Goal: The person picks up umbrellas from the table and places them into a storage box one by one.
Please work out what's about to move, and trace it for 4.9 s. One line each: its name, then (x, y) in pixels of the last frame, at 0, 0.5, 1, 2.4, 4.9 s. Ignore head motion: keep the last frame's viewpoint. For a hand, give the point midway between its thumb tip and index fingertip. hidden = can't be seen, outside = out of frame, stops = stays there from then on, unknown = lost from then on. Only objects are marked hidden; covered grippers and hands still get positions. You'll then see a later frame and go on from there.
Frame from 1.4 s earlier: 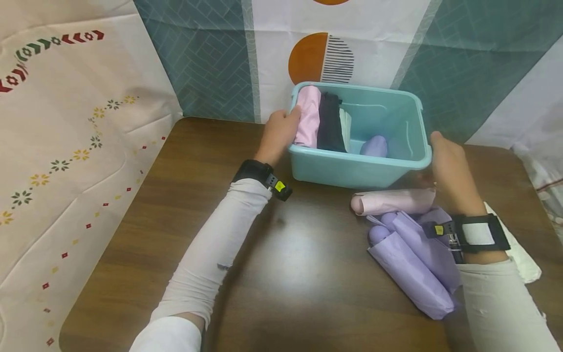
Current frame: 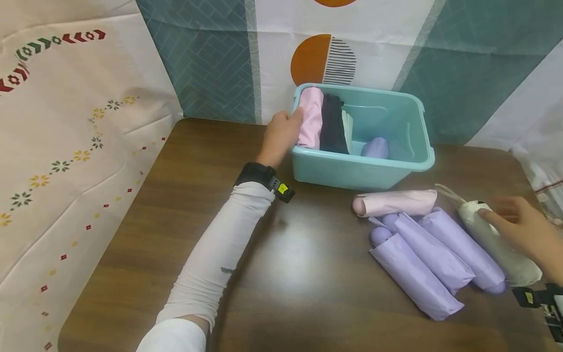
cream folded umbrella: (500, 244) (491, 241) (499, 232) (489, 189) (379, 134)
right hand: (486, 206) (473, 222) (486, 219) (480, 171) (363, 132)

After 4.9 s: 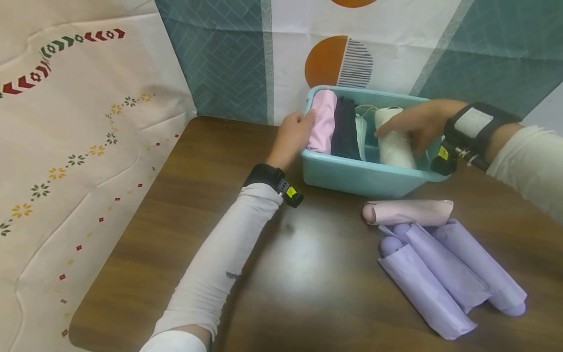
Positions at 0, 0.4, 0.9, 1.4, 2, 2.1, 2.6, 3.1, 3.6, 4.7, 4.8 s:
cream folded umbrella: (395, 140) (381, 140) (377, 145) stops
right hand: (378, 136) (370, 137) (368, 142) (373, 151) (375, 156) (374, 150) (391, 111) (426, 111) (459, 121) (447, 186) (441, 190)

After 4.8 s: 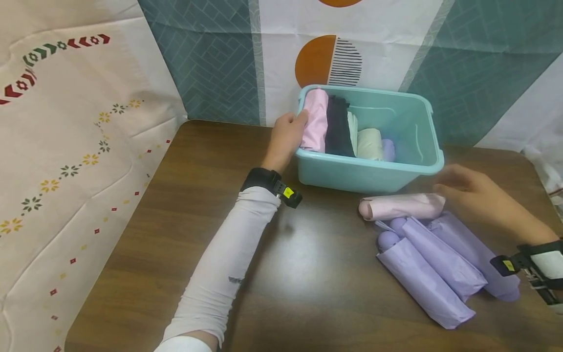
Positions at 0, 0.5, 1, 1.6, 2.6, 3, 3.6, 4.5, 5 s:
pale pink folded umbrella: (402, 207) (402, 207) (401, 208) (400, 206) (399, 206) (400, 205) (411, 209) (410, 200) (408, 197)
right hand: (432, 184) (406, 189) (399, 204) (396, 207) (394, 208) (398, 208) (402, 215) (397, 208) (392, 200)

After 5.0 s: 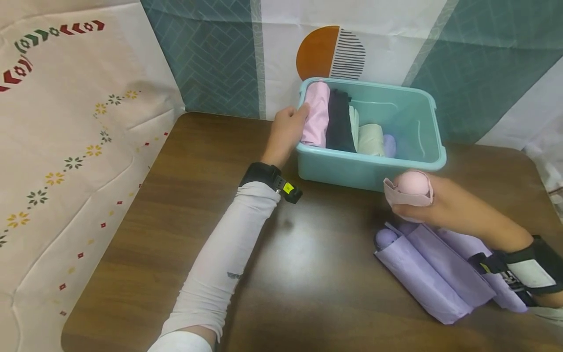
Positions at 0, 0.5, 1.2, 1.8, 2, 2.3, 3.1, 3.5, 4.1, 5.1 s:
pale pink folded umbrella: (410, 195) (411, 187) (431, 142) (426, 107) (421, 102) (412, 111) (399, 129) (399, 133) stops
right hand: (393, 197) (393, 182) (418, 127) (417, 100) (410, 98) (401, 106) (386, 131) (386, 130) (394, 118) (414, 96)

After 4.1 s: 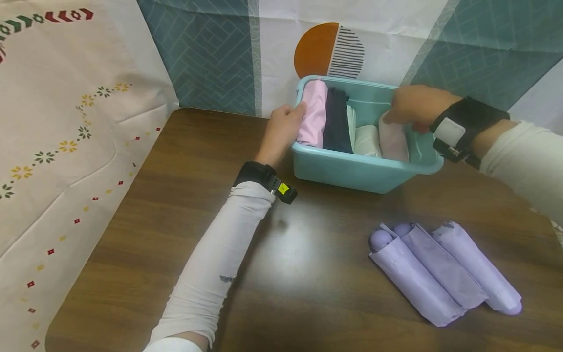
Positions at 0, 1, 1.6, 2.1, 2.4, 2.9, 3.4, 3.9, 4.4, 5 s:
right hand: (392, 119) (413, 97) (422, 125) (433, 140) (434, 148) (438, 160) (447, 167) (462, 194) (455, 218) (449, 234)

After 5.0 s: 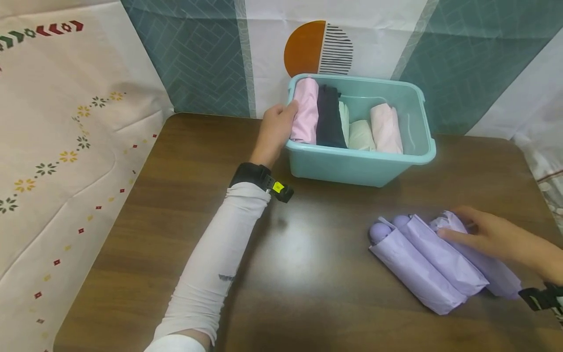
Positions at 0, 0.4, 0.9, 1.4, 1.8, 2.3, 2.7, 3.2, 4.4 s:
lavender folded umbrella: (478, 254) (478, 247) (458, 207) (451, 201) (453, 202) (449, 198) (449, 198) (453, 209) (460, 198)
right hand: (445, 224) (437, 220) (429, 212) (453, 197) (472, 192) (464, 186) (461, 185) (450, 193) (455, 181)

